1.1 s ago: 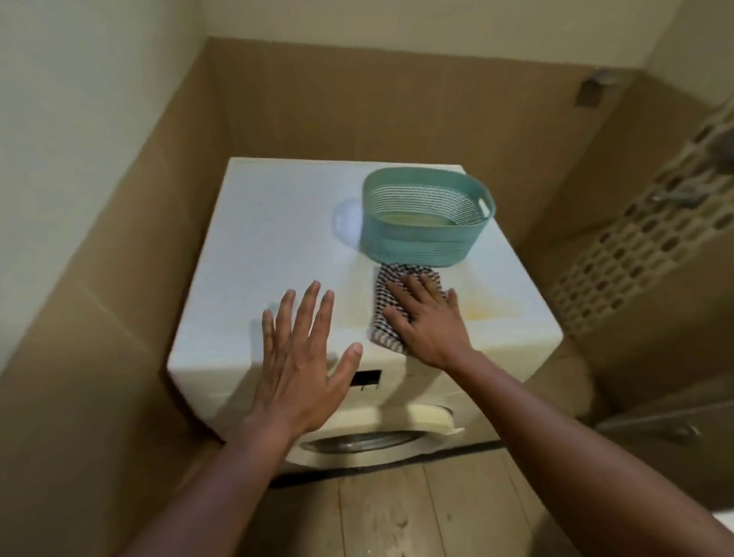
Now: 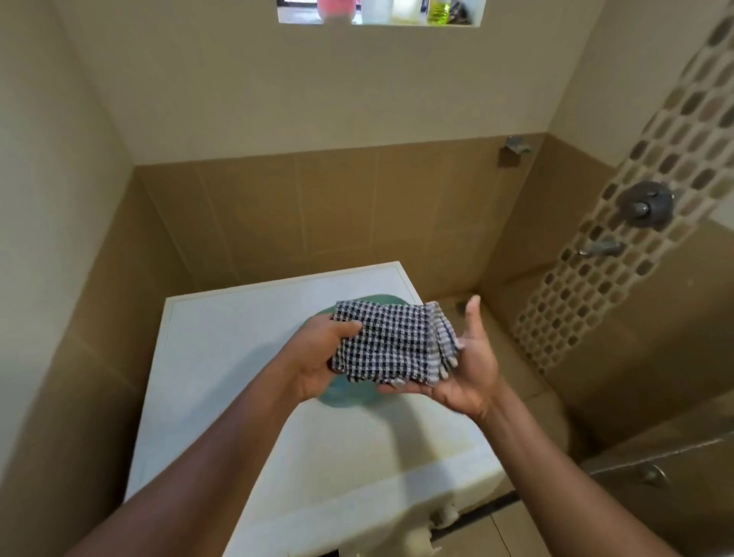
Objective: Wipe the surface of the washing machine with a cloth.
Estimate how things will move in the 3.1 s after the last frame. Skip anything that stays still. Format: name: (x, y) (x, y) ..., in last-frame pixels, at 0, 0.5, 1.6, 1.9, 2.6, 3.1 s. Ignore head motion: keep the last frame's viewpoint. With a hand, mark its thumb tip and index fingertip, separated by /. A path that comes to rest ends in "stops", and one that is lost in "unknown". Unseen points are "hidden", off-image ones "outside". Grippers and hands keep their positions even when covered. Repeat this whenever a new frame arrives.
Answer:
black and white checkered cloth: (392, 342) (358, 344) (465, 373) (700, 386) hidden hidden
teal plastic basket: (361, 356) (361, 356) (462, 368) (681, 376) outside hidden
left hand: (359, 329)/(370, 322) (329, 343)/(332, 336) (409, 343)/(399, 347) (629, 330)/(608, 336) outside unknown
right hand: (462, 294)/(380, 323) (392, 324)/(386, 328) (546, 354)/(540, 366) outside unknown

